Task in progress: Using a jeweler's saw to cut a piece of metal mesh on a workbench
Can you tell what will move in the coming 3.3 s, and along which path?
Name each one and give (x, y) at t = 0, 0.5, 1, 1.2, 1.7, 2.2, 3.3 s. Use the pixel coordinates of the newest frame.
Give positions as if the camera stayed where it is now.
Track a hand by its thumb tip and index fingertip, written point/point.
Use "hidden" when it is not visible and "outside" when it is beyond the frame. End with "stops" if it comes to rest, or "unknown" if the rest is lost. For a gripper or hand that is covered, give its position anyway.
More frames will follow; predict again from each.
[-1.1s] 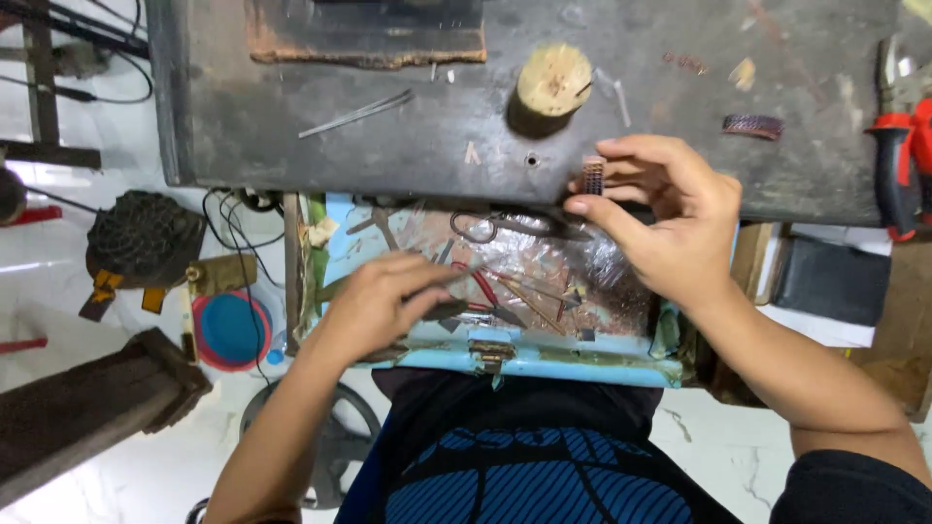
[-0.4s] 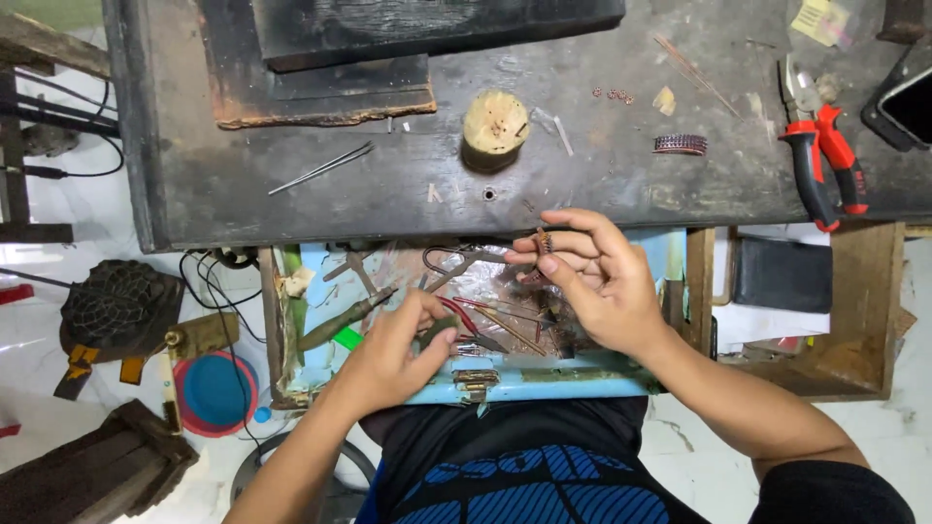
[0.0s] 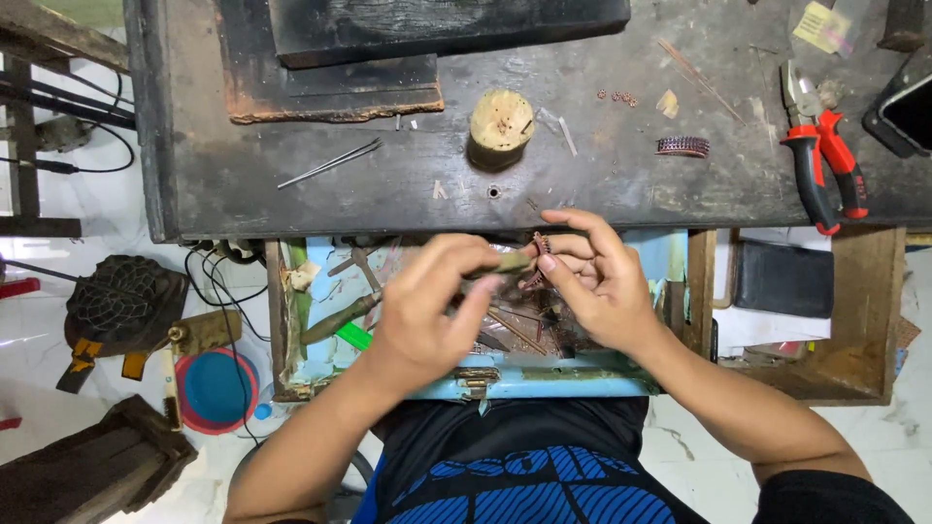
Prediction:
curved copper mesh piece: (542, 245) (541, 262) (540, 262) (530, 267) (524, 277) (570, 237) (538, 196)
small olive-green block tool: (502, 263) (530, 267) (514, 254) (492, 236) (509, 256) (505, 297) (505, 314)
left hand: (496, 278)/(502, 261) (507, 266)/(535, 255) (489, 265)/(517, 248) (474, 246)/(499, 229) (488, 255)/(514, 247) (503, 313)/(506, 282) (480, 266)/(481, 258)
right hand: (548, 262)/(550, 213) (540, 279)/(546, 227) (541, 269)/(549, 224) (532, 281)/(540, 228) (536, 284)/(542, 233) (558, 257)/(603, 183) (519, 221)/(569, 145)

